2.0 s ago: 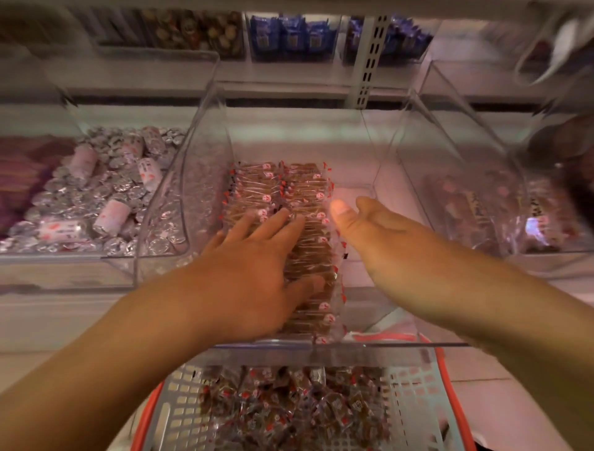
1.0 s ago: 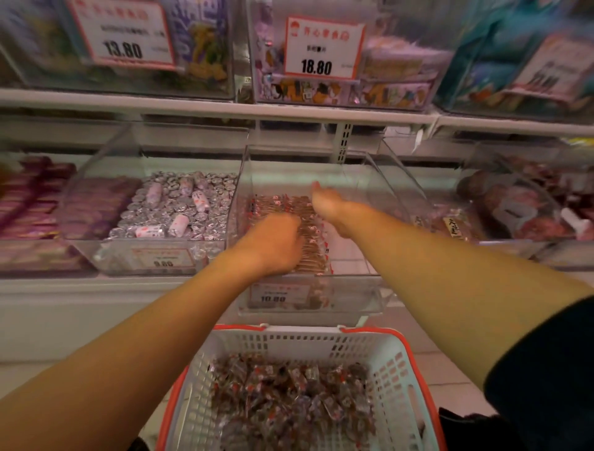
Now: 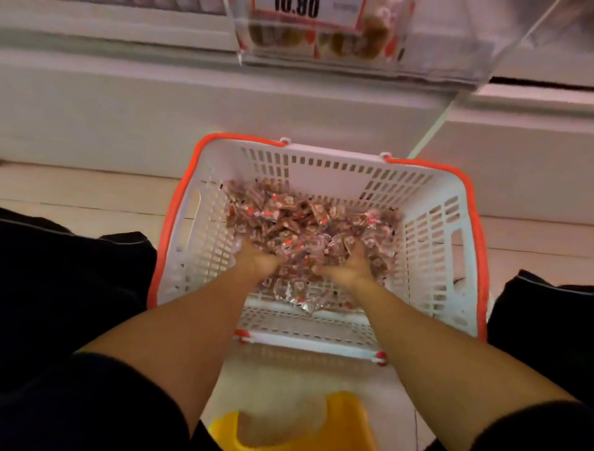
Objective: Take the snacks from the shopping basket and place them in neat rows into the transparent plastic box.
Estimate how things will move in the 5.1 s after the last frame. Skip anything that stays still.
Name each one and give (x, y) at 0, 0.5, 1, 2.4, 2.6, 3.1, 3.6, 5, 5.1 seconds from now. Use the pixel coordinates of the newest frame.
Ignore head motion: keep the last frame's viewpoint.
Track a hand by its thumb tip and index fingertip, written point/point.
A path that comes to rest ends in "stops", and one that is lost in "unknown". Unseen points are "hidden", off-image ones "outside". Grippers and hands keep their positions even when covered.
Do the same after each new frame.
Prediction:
bunch of clear-wrapped brown snacks: hidden hidden (306, 278) (400, 56) (402, 48) (409, 66) (417, 26) outside outside
left hand: (290, 257)/(249, 243) (295, 249)/(278, 254) (297, 298)/(283, 297) (364, 112)/(425, 89) (391, 53)/(469, 58) (399, 109)/(469, 88) outside/(483, 22) outside outside
right hand: (309, 266)/(356, 241) (301, 271)/(316, 258) (318, 270)/(328, 269) (439, 90)/(419, 4) (439, 72)/outside (432, 114)/outside (489, 54)/outside outside outside

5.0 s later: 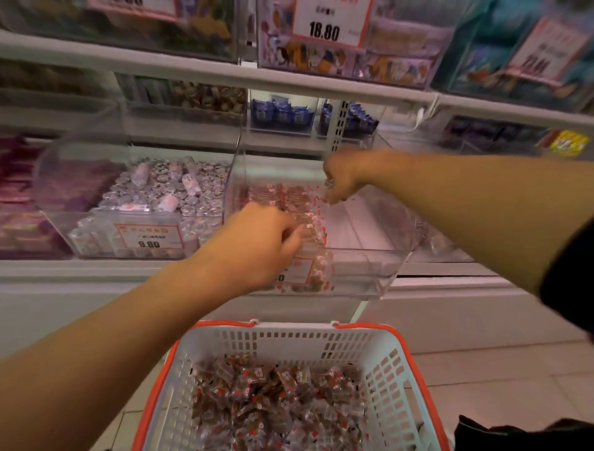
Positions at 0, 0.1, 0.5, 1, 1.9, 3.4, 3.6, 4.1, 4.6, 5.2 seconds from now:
bunch of clear-wrapped brown snacks: (329, 185) (325, 190) (325, 197) (322, 197) (331, 201) stops
bunch of clear-wrapped brown snacks: hidden hidden hidden hidden hidden (282, 432) (291, 391) (338, 311) (342, 311) (334, 307)
left hand: (303, 226)/(280, 249) (300, 227)/(274, 249) (299, 229)/(274, 249) (298, 228)/(272, 248) (303, 348)/(290, 347) (253, 445)/(249, 449) (274, 386)/(283, 380) (322, 308)/(331, 301) (350, 302)/(369, 309) (334, 289)/(358, 267)
right hand: (328, 202)/(338, 188) (326, 203)/(330, 190) (333, 195)/(334, 183) (335, 195)/(331, 185) (352, 315)/(347, 337) (300, 435)/(310, 418) (306, 396)/(310, 390) (340, 318)/(341, 319) (352, 317)/(344, 299) (368, 310)/(353, 301)

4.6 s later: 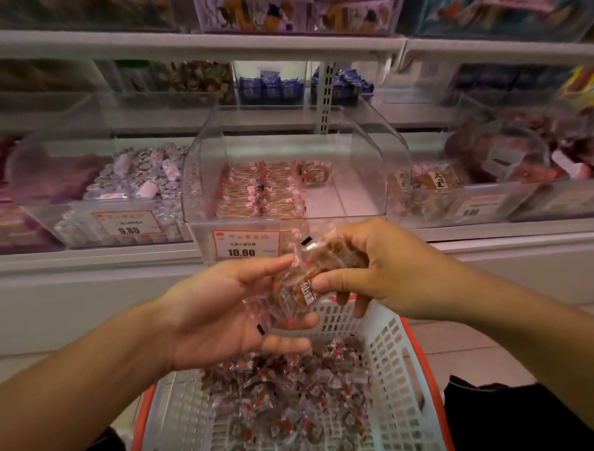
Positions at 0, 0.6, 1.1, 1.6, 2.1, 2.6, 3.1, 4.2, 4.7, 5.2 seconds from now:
bunch of clear-wrapped brown snacks: (302, 279) (289, 275) (284, 280) (278, 290) (300, 244) (307, 171) (313, 180) (315, 185) stops
left hand: (303, 269)/(330, 276) (289, 258)/(316, 235) (296, 262)/(309, 239) (313, 328)/(298, 234) (293, 209)/(319, 215) (253, 199)/(227, 221) (253, 200)/(229, 220) (262, 331)/(249, 338) outside/(227, 423) outside
right hand: (310, 284)/(301, 267) (323, 276)/(311, 268) (292, 299)/(288, 206) (293, 319)/(269, 224) (302, 275)/(295, 240) (311, 184)/(319, 170) (321, 185)/(317, 172) (316, 304)/(313, 303) (339, 430)/(371, 383) (323, 427)/(340, 396)

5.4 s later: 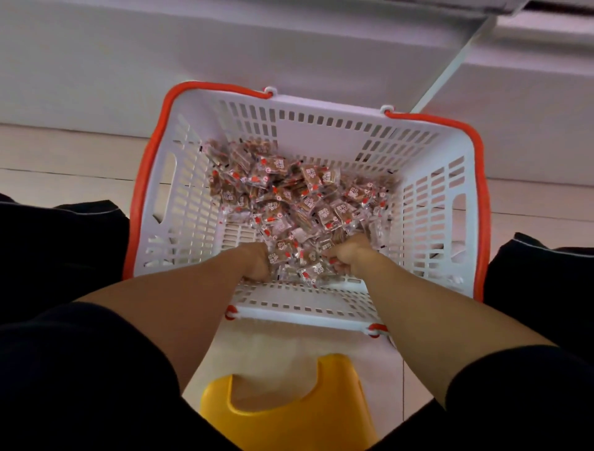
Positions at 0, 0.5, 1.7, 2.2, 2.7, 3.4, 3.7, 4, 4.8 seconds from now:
bunch of clear-wrapped brown snacks: hidden (311, 252) (309, 228) (315, 62) outside (340, 55) (345, 65) outside outside
left hand: (269, 280)/(261, 262) (288, 276)/(278, 251) (287, 239)/(296, 241) outside outside (406, 76)/outside (414, 96)/outside unknown
right hand: (324, 257)/(333, 256) (347, 239)/(349, 230) (355, 222)/(342, 213) outside unknown

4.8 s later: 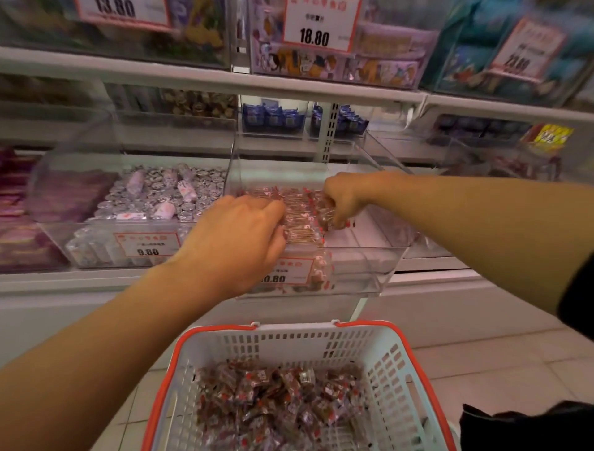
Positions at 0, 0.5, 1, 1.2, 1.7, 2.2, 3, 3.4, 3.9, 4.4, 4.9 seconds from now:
bunch of clear-wrapped brown snacks: hidden hidden hidden hidden hidden hidden outside (304, 398) (329, 322) (339, 310) (347, 304)
left hand: (286, 221)/(281, 220) (285, 220)/(284, 218) (289, 219)/(288, 214) (297, 233)/(284, 239) outside outside outside (288, 418)/(282, 419) (327, 328)/(346, 357) (339, 329)/(363, 344) (365, 293)/(387, 316)
right hand: (336, 228)/(338, 215) (344, 219)/(341, 204) (340, 222)/(338, 205) (326, 179)/(325, 179) outside outside outside (325, 400)/(314, 391) (358, 342)/(338, 319) (377, 339)/(373, 300) (367, 325)/(351, 252)

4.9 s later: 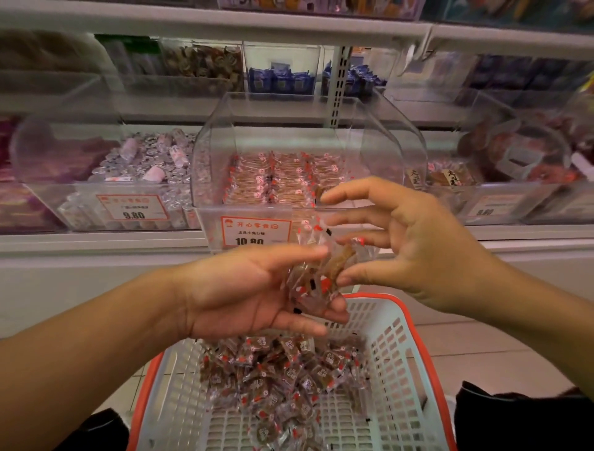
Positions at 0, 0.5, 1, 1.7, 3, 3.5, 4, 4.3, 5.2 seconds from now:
bunch of clear-wrapped brown snacks: (323, 268) (310, 262) (336, 222) (334, 198) stops
bunch of clear-wrapped brown snacks: hidden hidden hidden hidden hidden hidden hidden (277, 407) (306, 335)
left hand: (332, 254)/(359, 280) (328, 295)/(345, 283) (327, 253)/(326, 197) (272, 183)/(276, 168) (279, 358)/(274, 347) (274, 411)/(255, 369) (255, 387)/(259, 372) (241, 398)/(242, 381) (296, 341)/(315, 327)
right hand: (335, 289)/(319, 208) (320, 291)/(300, 193) (336, 256)/(317, 218) (336, 200)/(337, 191) (302, 385)/(311, 363) (273, 425)/(298, 372) (282, 429)/(299, 408) (287, 424)/(297, 414) (334, 329)/(326, 316)

